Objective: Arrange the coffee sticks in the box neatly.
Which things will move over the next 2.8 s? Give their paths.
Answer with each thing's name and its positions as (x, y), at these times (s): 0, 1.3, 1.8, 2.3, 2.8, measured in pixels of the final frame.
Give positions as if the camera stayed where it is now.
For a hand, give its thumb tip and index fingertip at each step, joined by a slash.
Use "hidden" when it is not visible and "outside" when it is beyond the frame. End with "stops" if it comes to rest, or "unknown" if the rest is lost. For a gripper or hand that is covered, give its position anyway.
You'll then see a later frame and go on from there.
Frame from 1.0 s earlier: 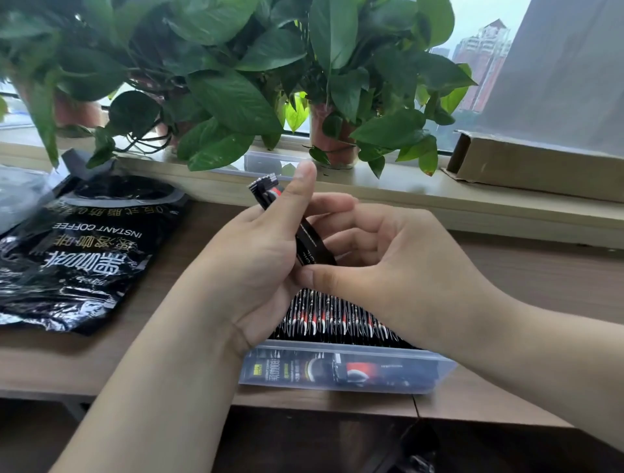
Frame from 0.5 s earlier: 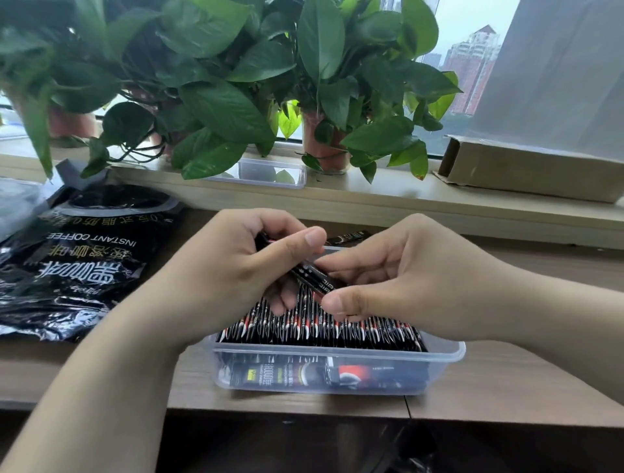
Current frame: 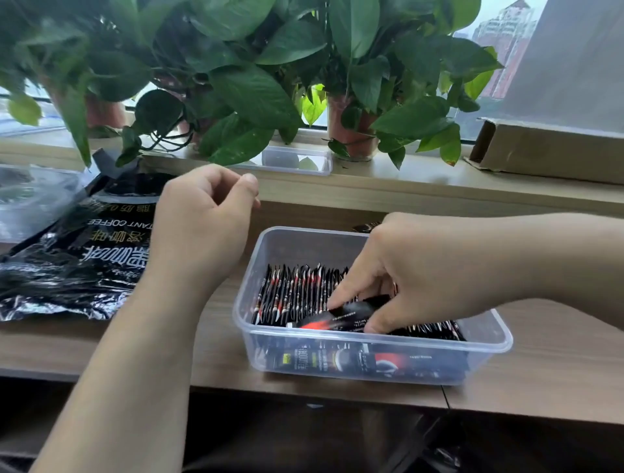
clear plastic box of coffee sticks: (363, 312) (359, 311) (365, 305) (382, 301) (382, 301)
left hand: (251, 172)/(258, 199) (258, 253)/(288, 232) (270, 246)/(313, 237) (379, 232)/(365, 205) (413, 311)/(359, 217)
right hand: (358, 332)/(314, 308) (423, 293)/(411, 290) (444, 298)/(429, 302) (424, 249)/(399, 220) (421, 293)/(404, 225)

